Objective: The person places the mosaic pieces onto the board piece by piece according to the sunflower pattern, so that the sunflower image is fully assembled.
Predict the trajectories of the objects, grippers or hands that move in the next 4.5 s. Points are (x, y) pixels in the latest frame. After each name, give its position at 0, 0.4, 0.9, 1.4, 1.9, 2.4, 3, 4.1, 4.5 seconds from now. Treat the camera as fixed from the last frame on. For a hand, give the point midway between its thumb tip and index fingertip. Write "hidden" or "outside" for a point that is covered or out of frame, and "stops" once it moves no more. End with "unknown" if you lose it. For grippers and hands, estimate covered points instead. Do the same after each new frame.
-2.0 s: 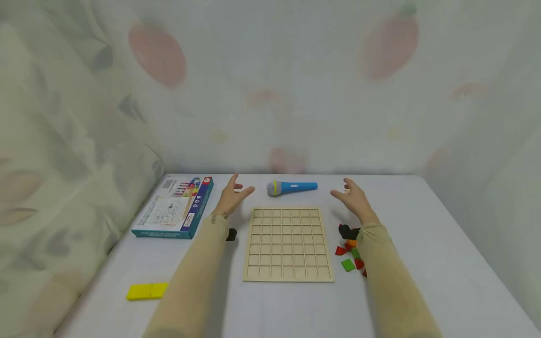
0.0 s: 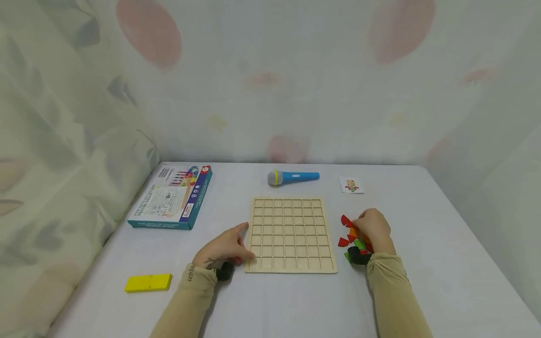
orange square tile: (355, 224) (355, 225) (336, 204) (294, 211) stops
red triangle tile: (349, 224) (349, 224) (349, 224) (349, 224) (349, 224) (349, 224) (349, 224) (332, 210) (290, 205)
right hand: (352, 226) (353, 225) (330, 205) (289, 208) (283, 209) (291, 204) (351, 217) (325, 211) (286, 204)

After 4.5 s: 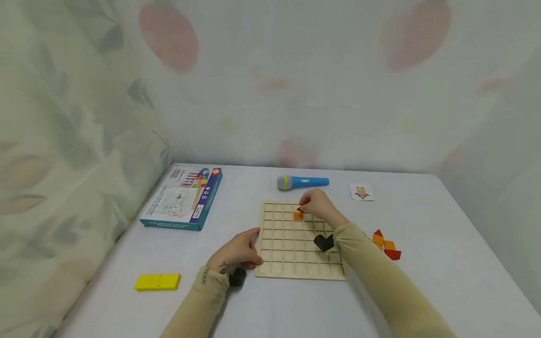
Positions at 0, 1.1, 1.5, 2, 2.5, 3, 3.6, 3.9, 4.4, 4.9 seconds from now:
red triangle tile: (299, 209) (287, 216) stops
red triangle tile: (378, 233) (378, 233) (378, 233) (378, 233) (378, 232) (365, 218) (312, 212) (307, 216) stops
right hand: (295, 208) (282, 215) (289, 204) (363, 219) (375, 236) (360, 219) (308, 212) (303, 215) (301, 216) (306, 209)

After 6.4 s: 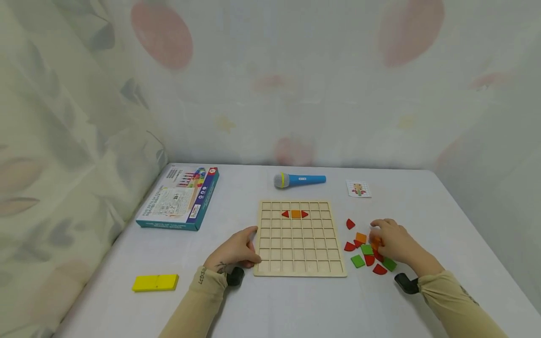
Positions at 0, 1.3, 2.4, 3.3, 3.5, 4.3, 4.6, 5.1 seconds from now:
orange round tile: (375, 244) (297, 223) stops
orange square tile: (374, 238) (374, 238) hidden (374, 235) (374, 236) (357, 224) (317, 207) (289, 216)
right hand: (370, 248) (292, 223) (339, 208) (369, 240) (369, 241) (350, 228) (310, 210) (280, 216)

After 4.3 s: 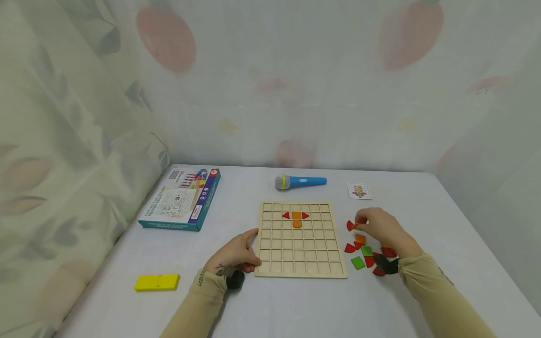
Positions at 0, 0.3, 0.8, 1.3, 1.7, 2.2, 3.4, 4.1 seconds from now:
orange square tile: (358, 225) (318, 208) (289, 217) (287, 223) stops
right hand: (351, 229) (310, 211) (281, 217) (279, 225) (280, 225) (291, 215) (357, 241) (352, 234)

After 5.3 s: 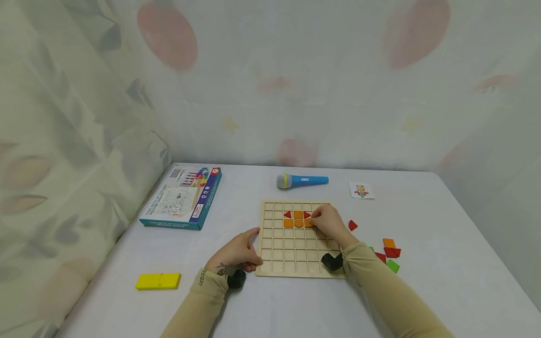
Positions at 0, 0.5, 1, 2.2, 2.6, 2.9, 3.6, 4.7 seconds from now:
orange square tile: (389, 243) (389, 243) hidden (387, 241) (386, 240) (380, 229) (317, 222) (299, 232)
right hand: (305, 221) (306, 222) (346, 211) (386, 249) (384, 247) (372, 231) (312, 219) (294, 230)

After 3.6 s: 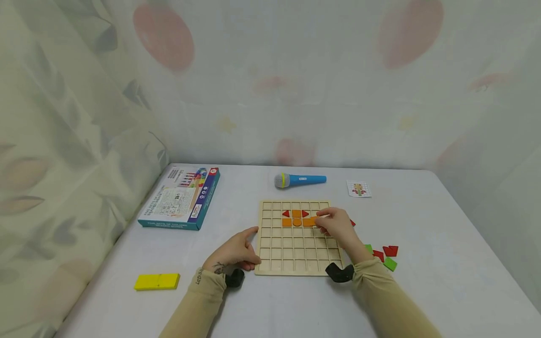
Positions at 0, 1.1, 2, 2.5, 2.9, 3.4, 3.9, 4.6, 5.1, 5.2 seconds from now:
orange square tile: (315, 221) (298, 231) stops
red triangle tile: (357, 245) (357, 245) (357, 245) (357, 244) (357, 244) (358, 242) (326, 225) (310, 231) stops
right hand: (311, 218) (292, 229) (296, 229) (340, 236) (353, 248) (354, 246) (321, 230) (303, 236) stops

